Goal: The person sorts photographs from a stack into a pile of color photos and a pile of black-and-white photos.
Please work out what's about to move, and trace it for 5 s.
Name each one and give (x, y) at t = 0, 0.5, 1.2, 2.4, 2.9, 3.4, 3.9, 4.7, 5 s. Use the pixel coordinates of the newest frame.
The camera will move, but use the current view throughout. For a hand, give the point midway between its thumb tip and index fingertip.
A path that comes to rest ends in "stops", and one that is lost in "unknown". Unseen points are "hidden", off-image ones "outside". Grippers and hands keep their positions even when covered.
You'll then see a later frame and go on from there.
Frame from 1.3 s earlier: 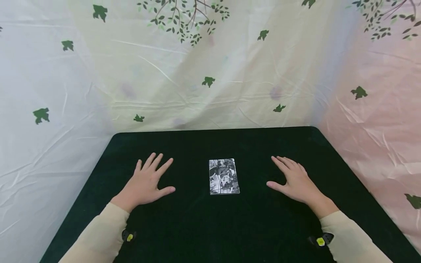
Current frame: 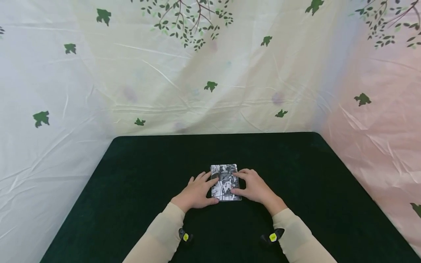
black-and-white group photo: (226, 182) (226, 182) (226, 182) (223, 179) (195, 182) (181, 187) stops
right hand: (232, 182) (233, 183) (234, 182) (235, 172) (208, 176) (194, 179) stops

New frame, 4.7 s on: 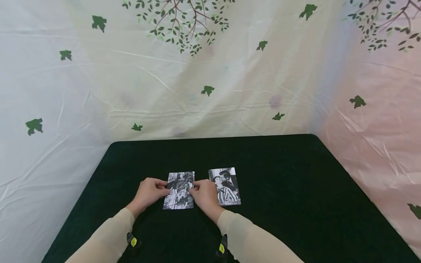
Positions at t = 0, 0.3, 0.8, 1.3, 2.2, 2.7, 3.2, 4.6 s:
left hand: (169, 187) (169, 187) (173, 181) (207, 180) (215, 186) stops
right hand: (191, 185) (192, 186) (205, 179) (240, 175) (237, 184) stops

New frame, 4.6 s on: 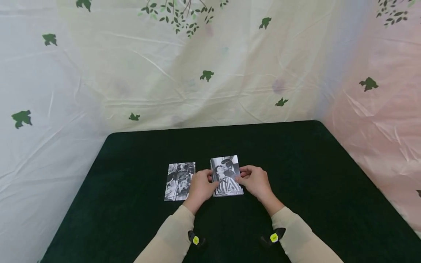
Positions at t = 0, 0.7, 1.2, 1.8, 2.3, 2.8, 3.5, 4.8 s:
black-and-white photo of couple with striped jacket: (227, 175) (229, 176) (229, 175) (230, 175) (222, 170) (189, 177) (179, 180) (179, 180)
left hand: (217, 176) (217, 175) (217, 175) (218, 178) (209, 170) (178, 175) (169, 179) (169, 180)
right hand: (238, 174) (240, 173) (241, 171) (242, 172) (234, 168) (202, 174) (193, 178) (193, 177)

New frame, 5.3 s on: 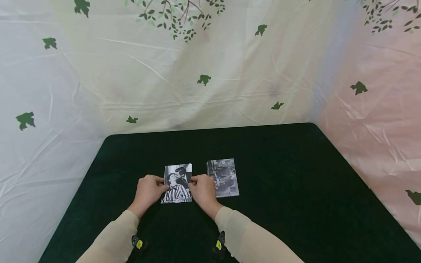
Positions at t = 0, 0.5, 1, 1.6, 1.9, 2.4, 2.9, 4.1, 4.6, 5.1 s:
gray monochrome scene photo: (222, 178) (222, 178) (222, 178) (222, 178) (222, 178) (222, 178) (222, 178) (224, 179) (229, 173) (254, 174)
left hand: (167, 183) (167, 183) (173, 176) (210, 176) (212, 178) (213, 182) (213, 182) (214, 180) (217, 175) (243, 173)
right hand: (190, 180) (190, 180) (202, 173) (236, 173) (235, 175) (234, 177) (234, 177) (236, 175) (241, 170) (266, 169)

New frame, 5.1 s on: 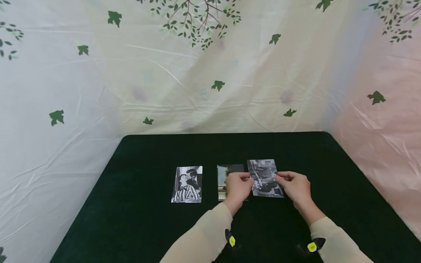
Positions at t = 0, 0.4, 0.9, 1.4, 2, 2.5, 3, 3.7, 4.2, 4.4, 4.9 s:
gray monochrome scene photo: (264, 178) (276, 179) (276, 180) stops
left hand: (253, 177) (264, 176) (264, 179) (263, 181) (264, 182) (263, 182) (259, 173) (217, 172) (220, 182) stops
right hand: (277, 174) (288, 174) (287, 178) (286, 178) (286, 179) (286, 179) (289, 175) (249, 179) (244, 183) stops

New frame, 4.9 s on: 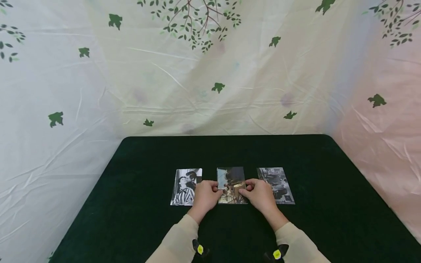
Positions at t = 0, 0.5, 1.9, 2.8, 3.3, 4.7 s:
gray monochrome scene photo: (276, 186) (276, 186) (275, 186) (263, 179) (215, 177) (188, 187)
left hand: (222, 186) (222, 186) (261, 191) (249, 177) (202, 174) (177, 187)
right hand: (243, 186) (243, 186) (289, 186) (276, 177) (227, 176) (200, 185)

